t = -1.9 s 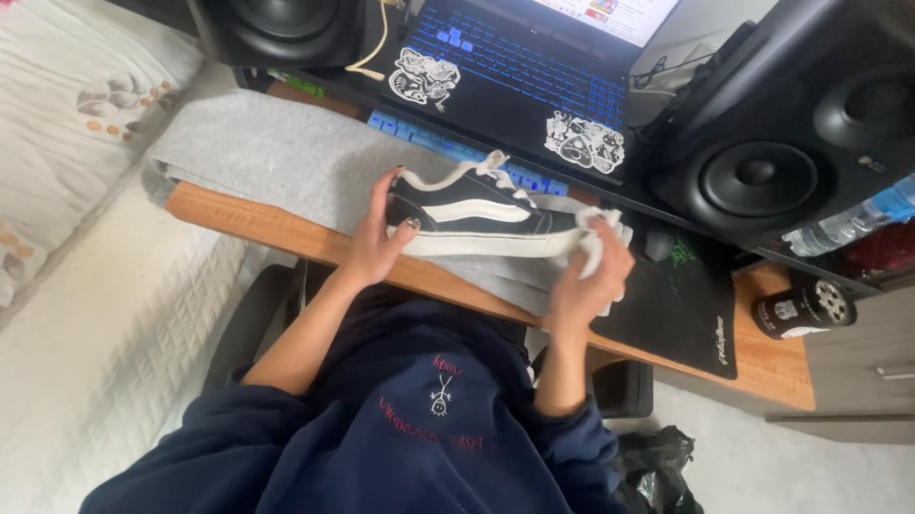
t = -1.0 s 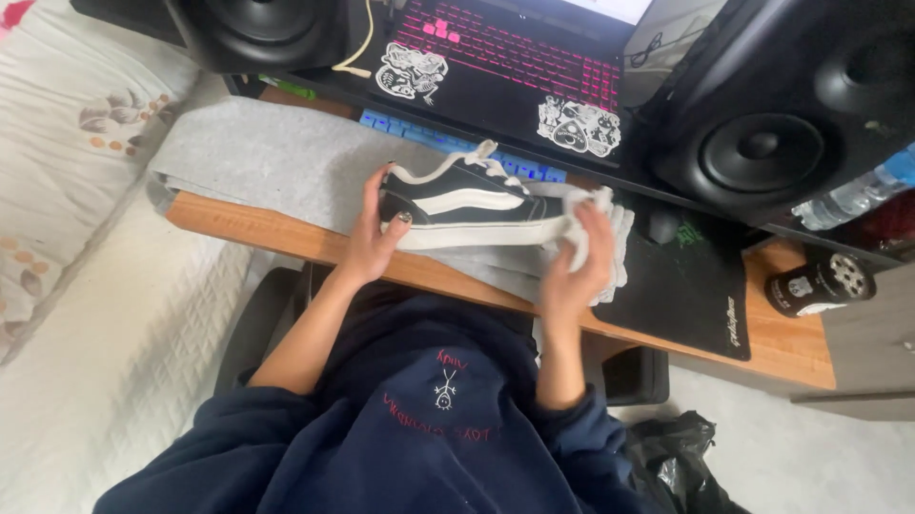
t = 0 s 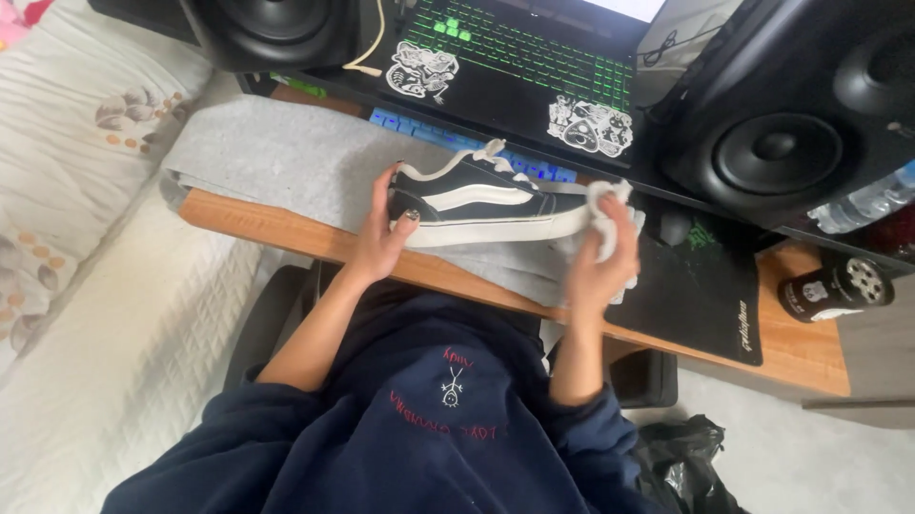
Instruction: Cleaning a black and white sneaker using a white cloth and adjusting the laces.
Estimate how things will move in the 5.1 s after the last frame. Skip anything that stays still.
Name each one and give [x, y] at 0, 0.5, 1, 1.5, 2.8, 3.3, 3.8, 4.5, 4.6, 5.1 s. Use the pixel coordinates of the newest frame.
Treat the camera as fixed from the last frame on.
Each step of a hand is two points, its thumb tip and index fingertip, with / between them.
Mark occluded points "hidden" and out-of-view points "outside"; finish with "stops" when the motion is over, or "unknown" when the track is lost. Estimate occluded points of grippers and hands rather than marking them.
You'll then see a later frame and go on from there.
white cleaning cloth: [603, 214] [429, 230] [418, 226] [516, 199] [442, 229] [461, 243] [601, 220] [522, 226] [481, 233] [389, 245]
left hand: [421, 211]/[403, 163] [404, 208]/[405, 159] [391, 195]/[404, 158] [399, 194]/[403, 162] [415, 211]/[406, 166] [414, 210]/[404, 164] [416, 209]/[404, 164] [416, 209]/[404, 165] [413, 210]/[403, 166] [403, 197]/[403, 160]
right hand: [595, 228]/[600, 202] [419, 254]/[401, 233] [419, 250]/[402, 235] [513, 225]/[501, 188] [443, 252]/[423, 237] [449, 258]/[442, 250] [590, 224]/[586, 211] [506, 239]/[503, 224] [468, 251]/[463, 233] [389, 267]/[375, 254]

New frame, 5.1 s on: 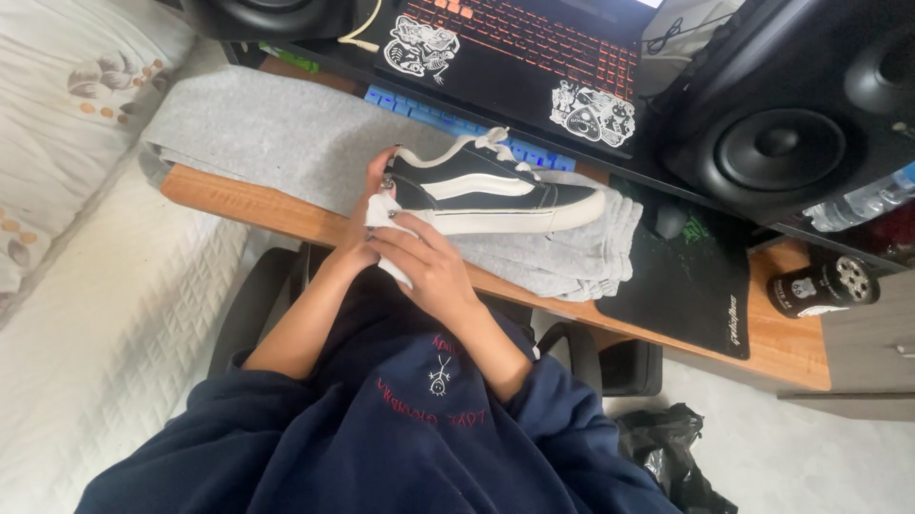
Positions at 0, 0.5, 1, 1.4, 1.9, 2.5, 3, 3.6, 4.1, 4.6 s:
white cleaning cloth: [385, 231] [466, 187] [592, 204] [615, 207] [576, 198] [562, 201] [615, 214] [451, 224] [387, 290] [576, 244]
right hand: [384, 254]/[369, 241] [468, 220]/[452, 191] [587, 211]/[584, 184] [611, 208]/[615, 188] [571, 206]/[564, 190] [557, 213]/[550, 186] [606, 212]/[607, 194] [441, 245]/[433, 229] [404, 307]/[374, 306] [587, 237]/[581, 221]

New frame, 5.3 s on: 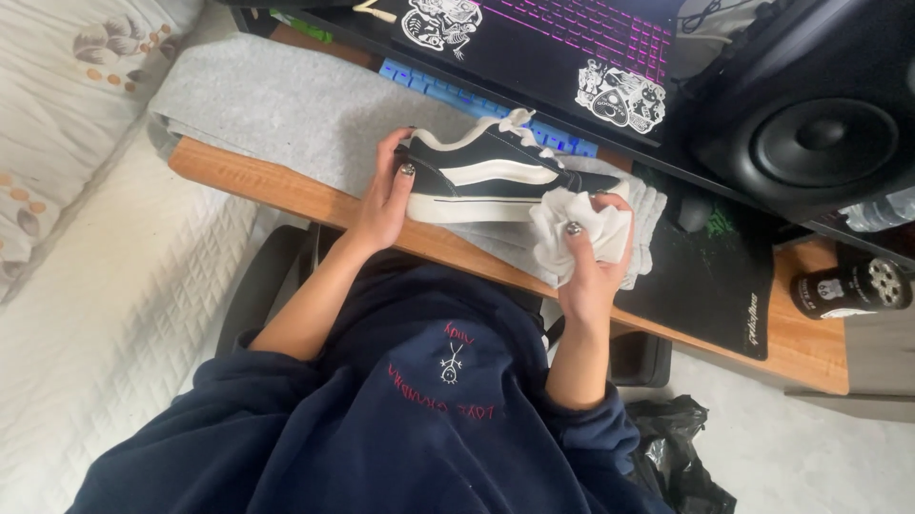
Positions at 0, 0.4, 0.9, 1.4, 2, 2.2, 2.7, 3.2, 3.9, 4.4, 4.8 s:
black and white sneaker: [510, 177] [512, 177] [512, 177] [513, 179] [519, 210] [498, 221] [357, 149] [404, 173] [417, 160] [458, 204] [480, 200]
white cleaning cloth: [576, 231] [581, 231] [582, 245] [599, 239] [601, 276] [601, 290] [583, 244] [493, 209] [504, 219] [594, 235] [610, 216]
left hand: [409, 164]/[414, 130] [409, 163]/[415, 129] [408, 164]/[413, 129] [419, 164]/[429, 126] [474, 221]/[442, 208] [458, 225]/[431, 234] [420, 204]/[389, 201] [476, 272]/[476, 241] [477, 230]/[455, 195] [600, 195]/[570, 183] [598, 192]/[613, 176]
right hand: [571, 225]/[601, 200] [589, 220]/[615, 198] [611, 249]/[603, 258] [587, 256]/[636, 247] [619, 260]/[632, 269] [626, 274]/[638, 272] [570, 250]/[598, 235] [496, 221]/[502, 191] [504, 227]/[521, 199] [588, 243]/[596, 227] [600, 225]/[622, 194]

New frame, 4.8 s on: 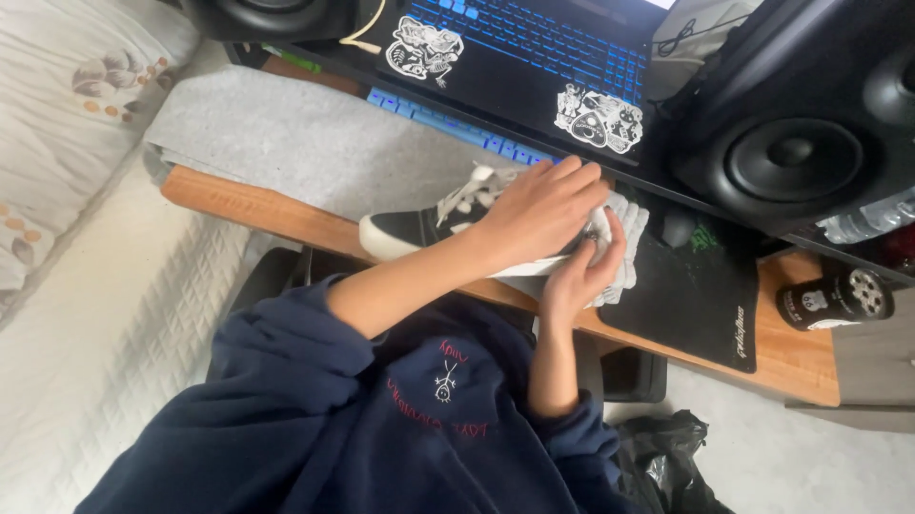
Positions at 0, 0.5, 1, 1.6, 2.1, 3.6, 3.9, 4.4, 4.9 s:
black and white sneaker: [472, 221] [489, 250] [466, 214] [468, 214] [482, 213] stops
white cleaning cloth: [598, 234] [582, 222] [505, 210] [562, 182] [386, 247] [578, 208] [585, 257] [541, 269] [551, 268]
left hand: [585, 211]/[598, 197] [468, 306]/[503, 220] [454, 237]/[456, 167] [400, 266]/[428, 219] [376, 214]/[424, 217] [383, 209]/[410, 205] [379, 205]/[406, 204] stops
right hand: [589, 243]/[608, 213] [579, 238]/[592, 210] [505, 231]/[497, 200] [566, 215]/[567, 173] [403, 279]/[382, 258] [581, 227]/[582, 197] [598, 258]/[593, 241] [519, 249]/[518, 246] [554, 246]/[547, 242]

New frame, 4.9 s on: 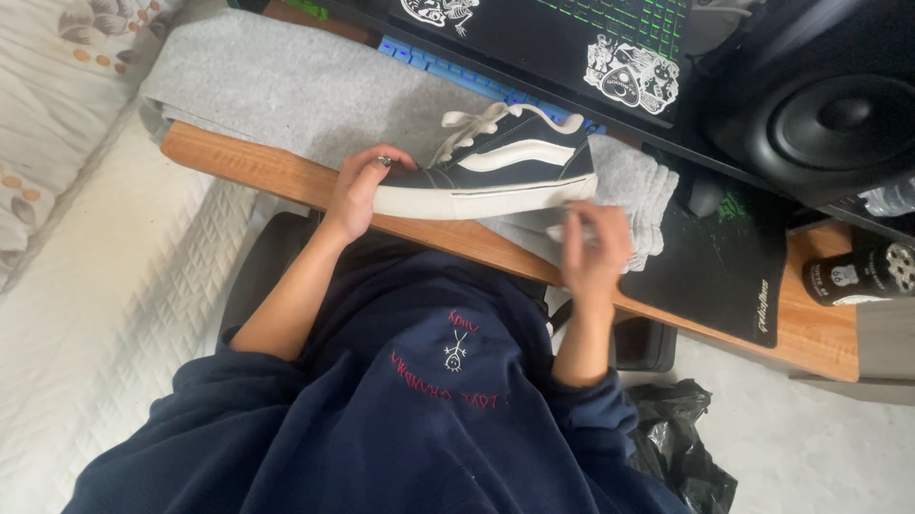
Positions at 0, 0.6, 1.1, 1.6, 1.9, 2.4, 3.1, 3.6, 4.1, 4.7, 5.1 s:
white cleaning cloth: [569, 233] [592, 225] [580, 202] [561, 217] [514, 221] [529, 224] [499, 225] [503, 225] [546, 220] [548, 222] [473, 233]
right hand: [573, 209]/[567, 205] [613, 215]/[641, 211] [584, 188]/[593, 177] [563, 199]/[566, 189] [523, 205]/[527, 196] [539, 204]/[540, 196] [502, 210]/[506, 204] [507, 207]/[508, 200] [542, 202]/[547, 195] [545, 201]/[549, 194] [467, 216]/[465, 206]

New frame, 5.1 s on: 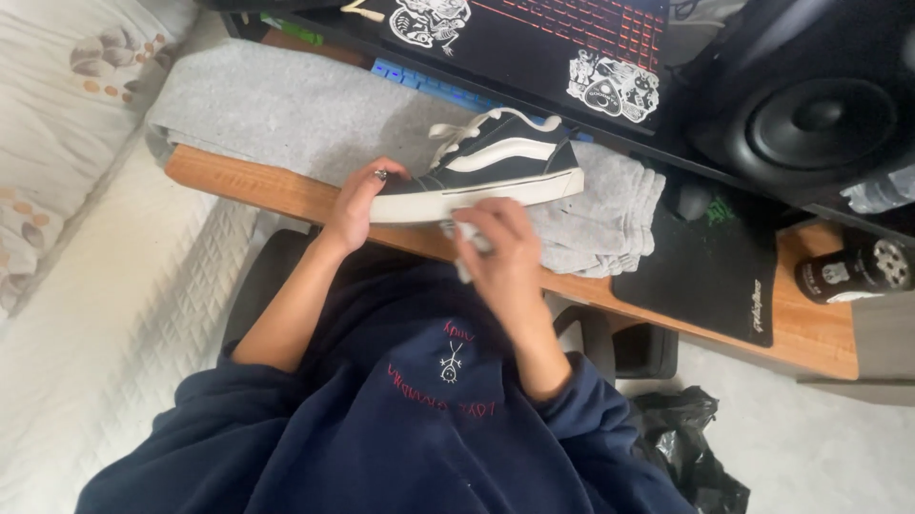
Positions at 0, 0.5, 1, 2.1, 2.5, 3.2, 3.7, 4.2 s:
white cleaning cloth: [465, 243] [554, 222] [494, 238] [543, 223] [475, 234] [480, 235] [540, 219] [400, 227]
right hand: [458, 227]/[455, 217] [551, 204]/[554, 198] [491, 220]/[495, 213] [558, 203]/[560, 197] [474, 216]/[478, 212] [480, 217]/[487, 212] [548, 202]/[553, 196] [403, 225]/[394, 215]

